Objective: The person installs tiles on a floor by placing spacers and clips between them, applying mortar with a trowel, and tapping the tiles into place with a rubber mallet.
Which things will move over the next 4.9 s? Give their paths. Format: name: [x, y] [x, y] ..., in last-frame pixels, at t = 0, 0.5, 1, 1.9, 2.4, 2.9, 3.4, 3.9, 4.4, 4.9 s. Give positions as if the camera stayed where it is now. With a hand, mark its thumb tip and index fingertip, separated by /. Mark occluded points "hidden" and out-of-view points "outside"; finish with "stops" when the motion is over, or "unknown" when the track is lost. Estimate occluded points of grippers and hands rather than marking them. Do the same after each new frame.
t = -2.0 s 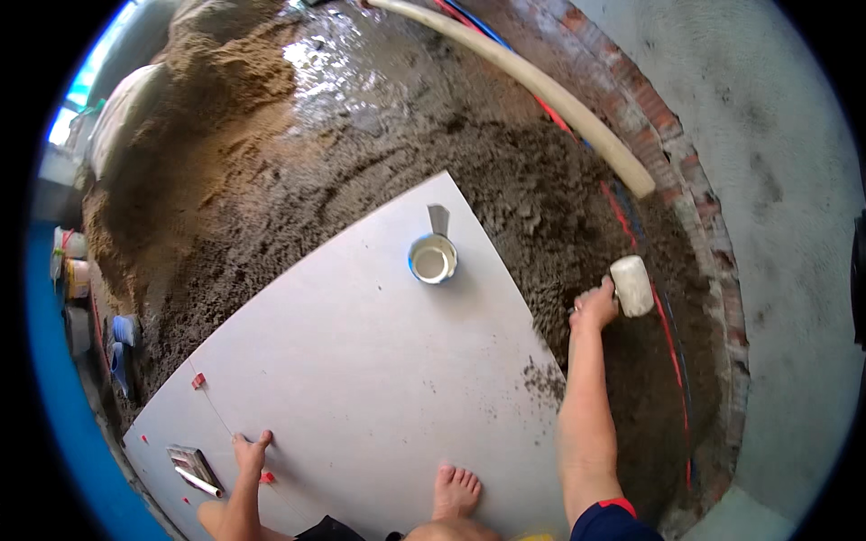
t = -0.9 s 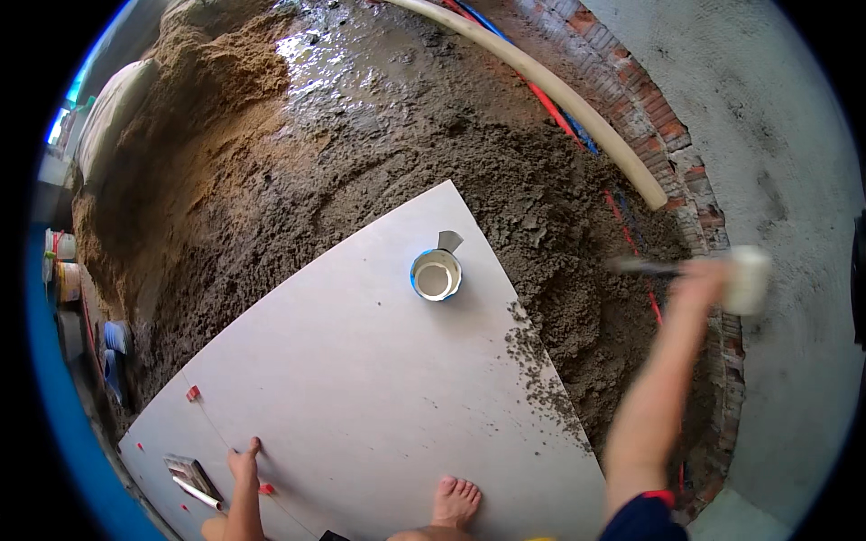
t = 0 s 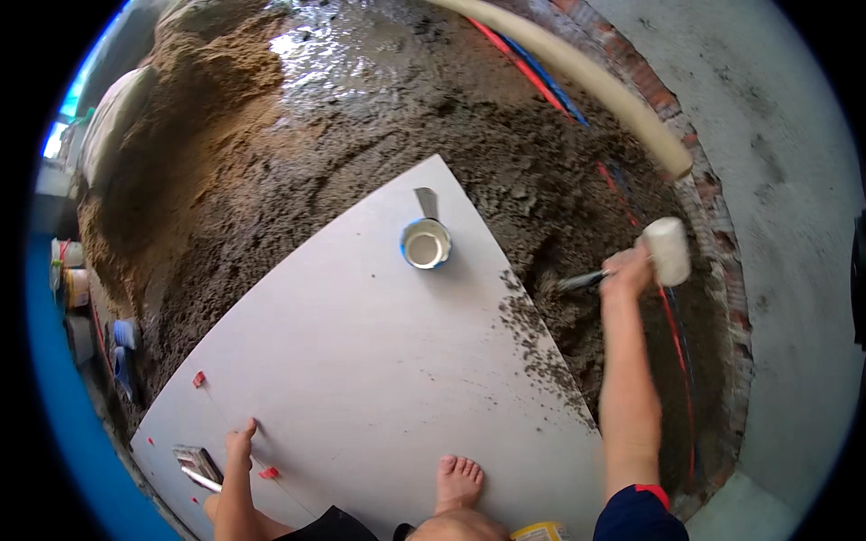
white-headed rubber mallet: [659, 254] [648, 289] [645, 311] [765, 268] [697, 245] [629, 232] [622, 231] [618, 233] [750, 250] [752, 235]
right hand: [642, 236]/[639, 248] [633, 274]/[625, 287] [628, 296]/[622, 308] [755, 246]/[742, 259] [682, 228]/[674, 231] [617, 217]/[612, 228] [599, 213]/[593, 227] [652, 220]/[642, 223] [700, 223]/[684, 232] [731, 209]/[720, 231]

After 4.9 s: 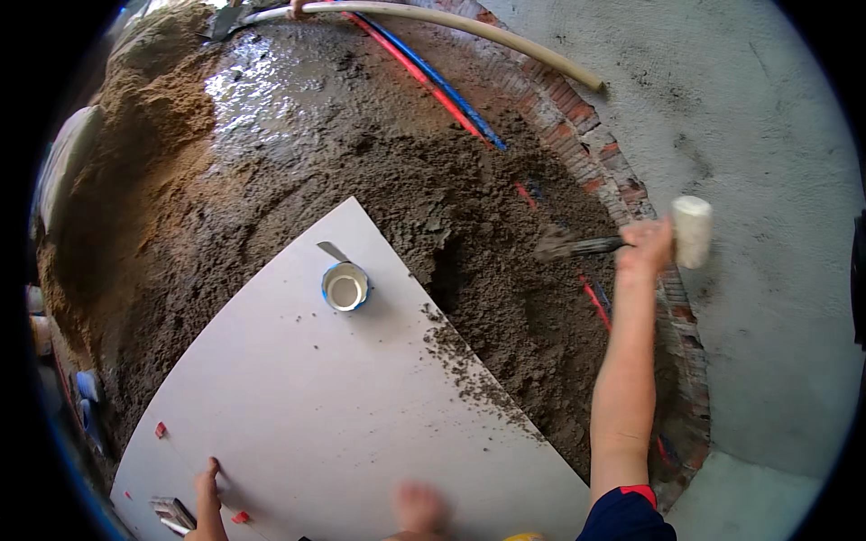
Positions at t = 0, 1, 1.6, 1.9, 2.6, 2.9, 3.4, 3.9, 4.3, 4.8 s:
white-headed rubber mallet: [685, 234] [591, 306] [619, 359] [724, 382] [790, 297] hidden [321, 139] [274, 149] [183, 69] [181, 114]
left hand: [214, 457]/[214, 467] [210, 447]/[206, 456] [201, 450]/[207, 474] [202, 455]/[206, 470] [196, 441]/[200, 471] [192, 452]/[193, 474] [192, 450]/[185, 468] unknown
right hand: [660, 212]/[649, 235] [574, 295]/[571, 315] [604, 352]/[601, 364] [711, 372]/[702, 380] [766, 269]/[753, 290] unknown

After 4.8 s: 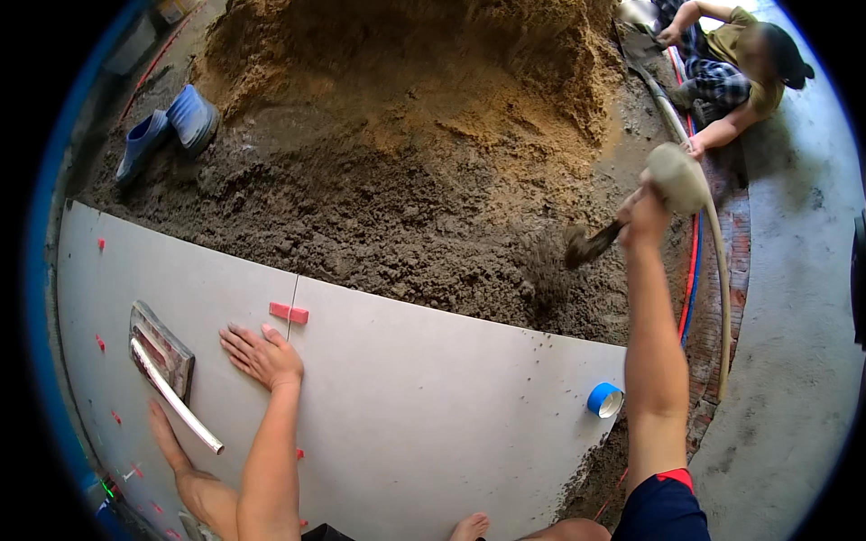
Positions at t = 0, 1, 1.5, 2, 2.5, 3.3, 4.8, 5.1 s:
white-headed rubber mallet: [671, 183] [560, 118] [511, 112] [608, 130] [501, 254] [510, 420] [471, 430] [458, 442]
left hand: [263, 325]/[229, 325] [278, 323]/[237, 317] [281, 320]/[239, 314] [285, 316]/[245, 309] [299, 318]/[261, 305] [266, 278]/[278, 255] [314, 288]/[315, 275] [357, 419]/[372, 388]
right hand: [649, 177]/[642, 191] [519, 122]/[516, 145] [462, 134]/[454, 152] [546, 111]/[528, 135] [481, 211]/[468, 213] [518, 352]/[471, 387] [461, 408]/[453, 423] [442, 422]/[439, 433]

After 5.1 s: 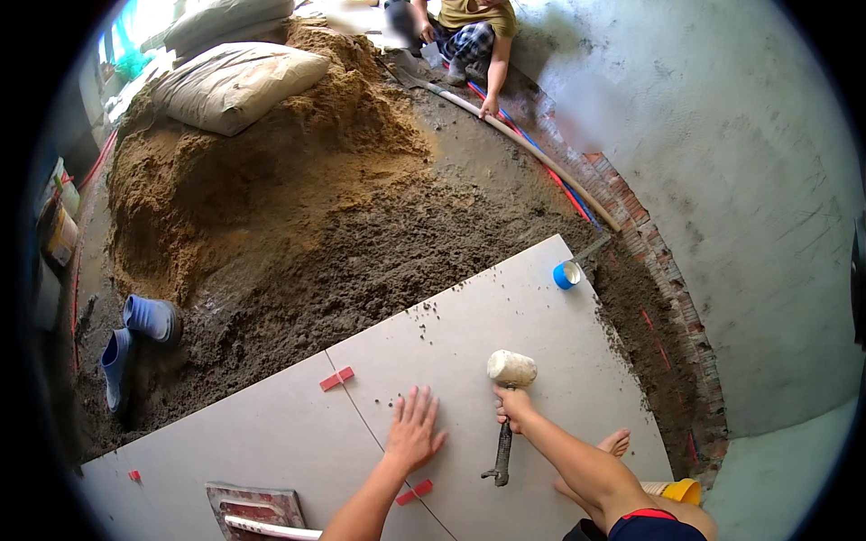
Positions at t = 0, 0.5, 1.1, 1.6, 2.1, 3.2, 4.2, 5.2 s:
white-headed rubber mallet: [510, 375] [498, 375] [505, 368] [505, 368] [505, 368] [505, 368] [505, 360] [569, 139]
left hand: [439, 426]/[428, 393] [444, 370]/[437, 335] [464, 409]/[440, 379] [497, 434]/[464, 415] [477, 427]/[455, 404] [462, 418]/[439, 398] [492, 410]/[481, 411] [332, 431]/[313, 456]
right hand: [491, 385]/[497, 394] [492, 420]/[501, 422] [583, 403]/[579, 377] [550, 357]/[557, 330] [561, 402]/[561, 378] [621, 434]/[628, 413] [564, 405]/[553, 395] [610, 184]/[610, 190]

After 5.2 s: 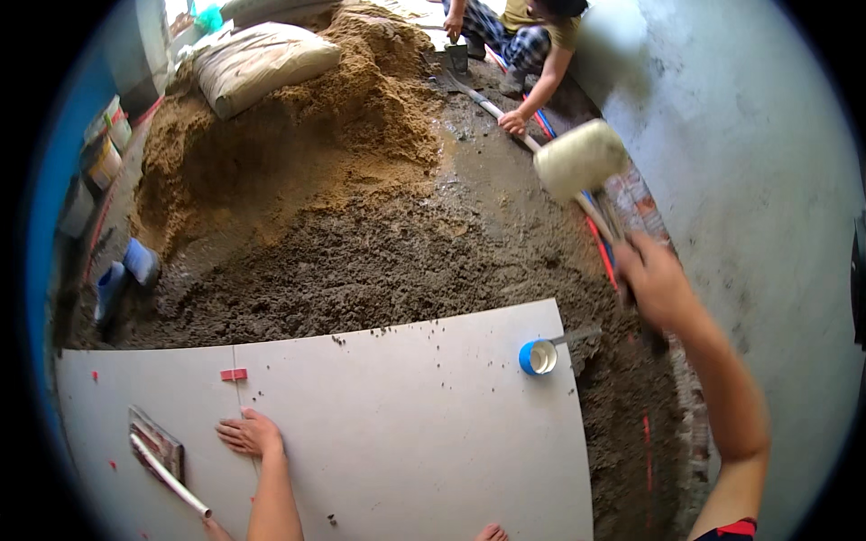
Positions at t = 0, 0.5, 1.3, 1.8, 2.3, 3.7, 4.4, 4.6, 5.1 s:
white-headed rubber mallet: [582, 168] [531, 284] [545, 276] [550, 170] [525, 147] [517, 161] [441, 296] [430, 238] [434, 288]
left hand: [245, 408]/[222, 420] [245, 397]/[217, 400] [239, 389]/[211, 385] [247, 388]/[216, 383] [246, 388]/[215, 384] [246, 387]/[216, 381] [252, 383]/[219, 375] unknown
right hand: [627, 251]/[631, 260] [555, 289]/[575, 286] [559, 281]/[579, 285] [559, 196]/[577, 208] [541, 174]/[556, 181] [517, 201]/[530, 211] [468, 284]/[493, 288] [451, 230]/[479, 242] [451, 284]/[479, 290]

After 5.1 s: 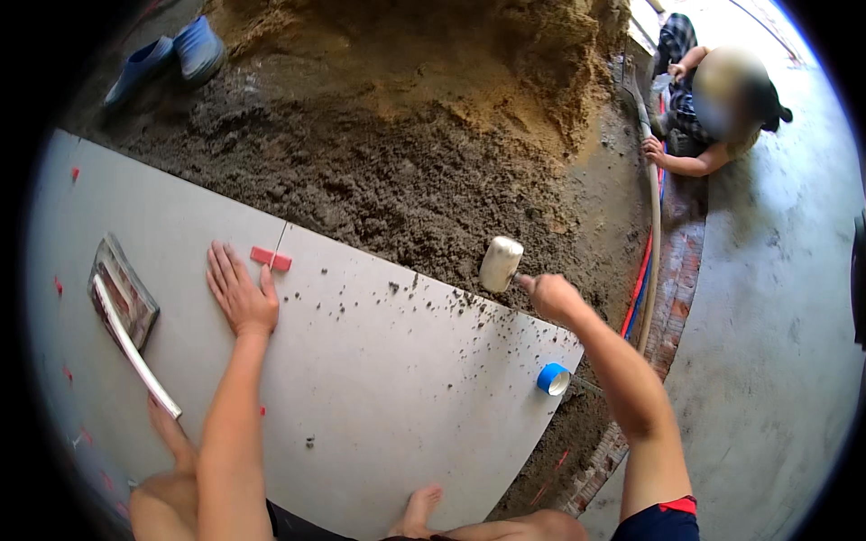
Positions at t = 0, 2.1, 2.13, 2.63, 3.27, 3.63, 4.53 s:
white-headed rubber mallet: [505, 266] [609, 59] [603, 80] [657, 114] [684, 193] [570, 308] [620, 468]
right hand: [522, 274]/[537, 291] [580, 115]/[550, 139] [580, 123]/[546, 144] [666, 157]/[654, 189] [670, 228]/[661, 245] [580, 333]/[588, 342] [606, 474]/[590, 463]

